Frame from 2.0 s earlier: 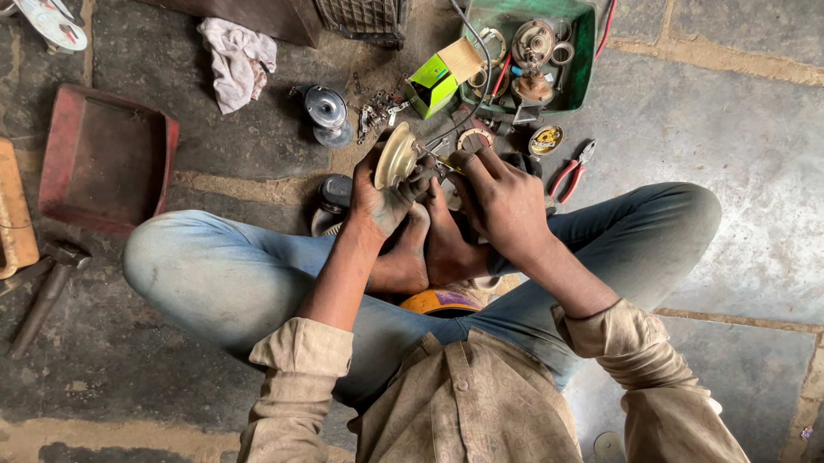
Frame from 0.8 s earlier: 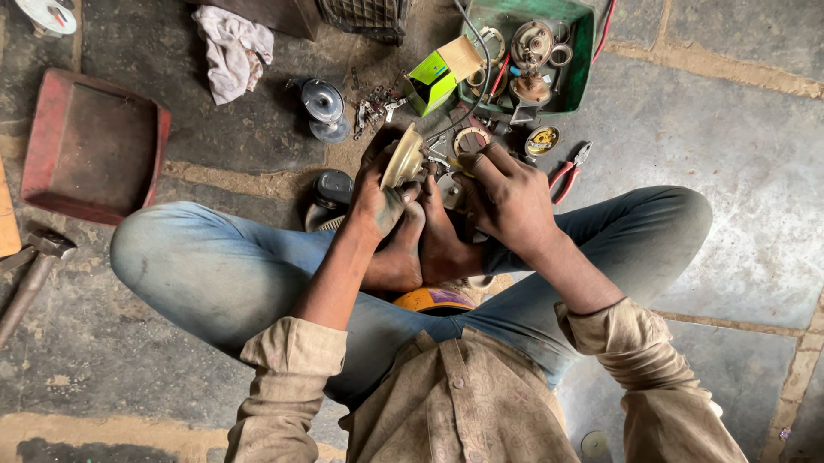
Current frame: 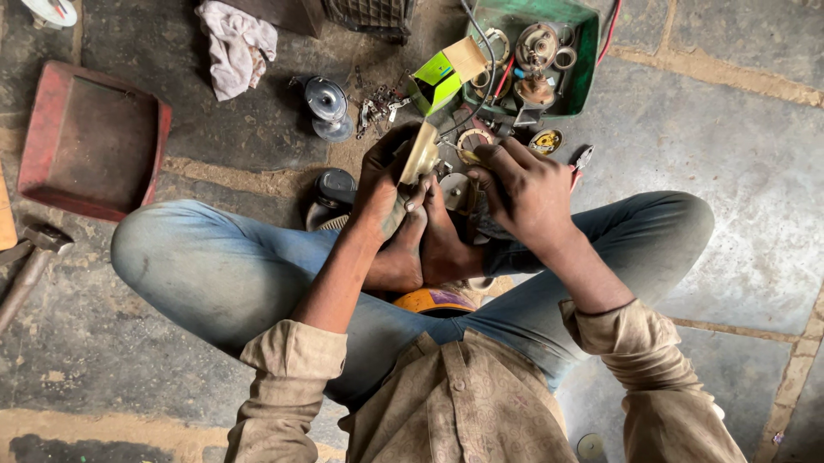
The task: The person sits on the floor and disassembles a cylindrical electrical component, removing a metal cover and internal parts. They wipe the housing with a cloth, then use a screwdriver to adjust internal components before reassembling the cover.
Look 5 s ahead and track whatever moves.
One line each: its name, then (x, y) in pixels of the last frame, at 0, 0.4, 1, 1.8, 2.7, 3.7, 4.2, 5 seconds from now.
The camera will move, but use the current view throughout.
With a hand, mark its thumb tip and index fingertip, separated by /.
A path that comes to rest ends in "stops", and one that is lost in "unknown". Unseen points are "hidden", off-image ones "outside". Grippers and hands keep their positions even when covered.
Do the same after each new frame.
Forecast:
round brass housing: (420, 153) (426, 158) (423, 159) (431, 161) (434, 160) (395, 174) (387, 181) hidden
yellow-handled screwdriver: (470, 156) (491, 165) (485, 161) (476, 161) hidden (507, 162) stops
flat metal contact strip with holes: hidden hidden hidden hidden hidden hidden (486, 163) (441, 159)
left hand: (412, 147)/(421, 132) (422, 152)/(427, 130) (417, 149)/(424, 129) (425, 150)/(434, 133) (435, 155)/(439, 143) (395, 165)/(388, 166) (390, 175)/(385, 164) (435, 166)/(440, 151)
right hand: (474, 171)/(481, 160) (479, 175)/(503, 150) (477, 166)/(499, 158) (482, 170)/(492, 169) (490, 161)/(490, 174) (447, 150)/(449, 147) (504, 179)/(494, 159) (498, 135)/(486, 145)

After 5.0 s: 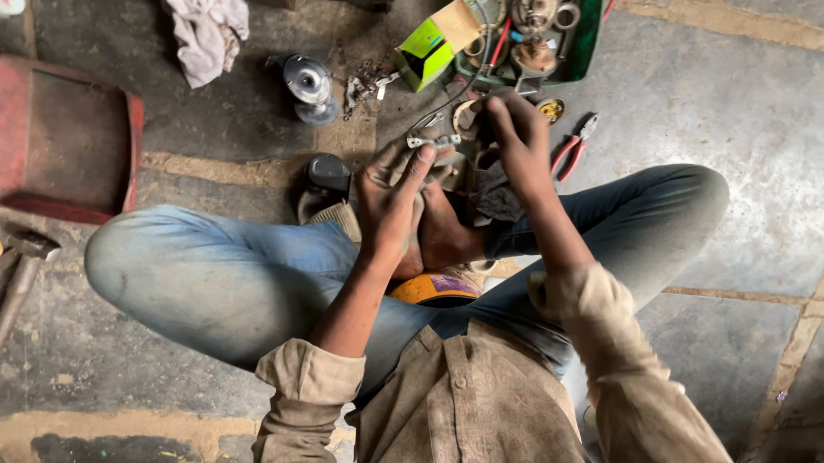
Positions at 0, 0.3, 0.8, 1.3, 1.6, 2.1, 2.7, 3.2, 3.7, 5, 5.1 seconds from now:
flat metal contact strip with holes: (434, 140) (405, 125) (420, 128) (430, 137) (427, 141) (427, 154) (434, 157) (337, 134) (290, 123) (300, 132) (300, 132)
small metal contact piece: hidden hidden hidden (497, 139) (484, 162) (468, 167) (466, 170) hidden hidden hidden hidden
bent silver metal strip: (385, 82) (385, 82) (385, 82) (385, 82) (385, 82) (385, 82) (385, 82) (385, 82) (385, 82) (350, 91) (352, 89)
left hand: (428, 150)/(432, 132) (417, 139)/(422, 122) (435, 143)/(438, 122) (435, 148)/(438, 129) (429, 147)/(432, 130) (430, 159)/(433, 142) (430, 159)/(435, 143) (434, 159)/(439, 155) (309, 129)/(299, 120) (360, 119)/(343, 115) (359, 116)/(339, 117)
right hand: (495, 107)/(482, 119) (442, 140)/(450, 132) (433, 133)/(439, 124) (521, 137)/(521, 131) (519, 166)/(503, 155) (499, 172)/(499, 165) (483, 169)/(487, 163) (448, 172)/(454, 164) (442, 169)/(442, 160) (401, 115)/(404, 111) (402, 122)/(407, 121)

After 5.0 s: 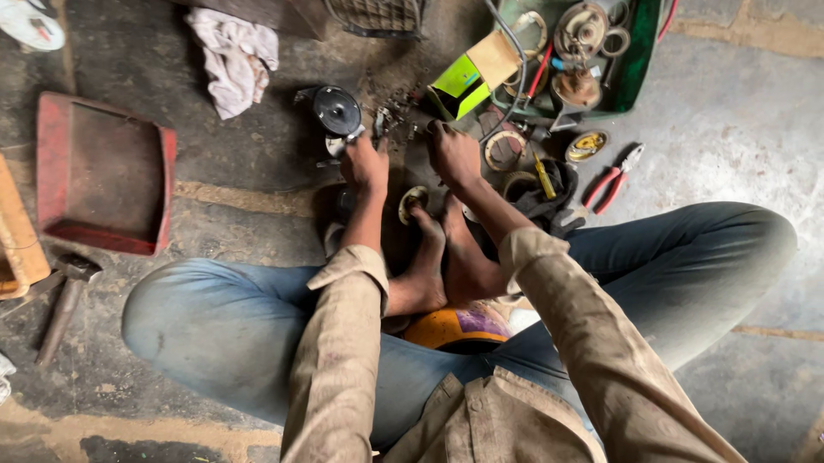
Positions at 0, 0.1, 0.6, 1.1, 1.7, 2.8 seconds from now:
bent silver metal strip: (380, 122) (382, 120) (410, 119) (601, 272) (593, 320) (524, 130)
left hand: (387, 135)/(369, 130) (386, 132)/(366, 133) (393, 119)/(388, 118) (474, 186)/(459, 180) (480, 200)/(467, 191) (452, 170)/(450, 146)
right hand: (429, 133)/(432, 128) (430, 140)/(436, 140) (423, 141)/(420, 130) (486, 168)/(469, 159) (503, 191)/(478, 181) (511, 123)/(517, 110)

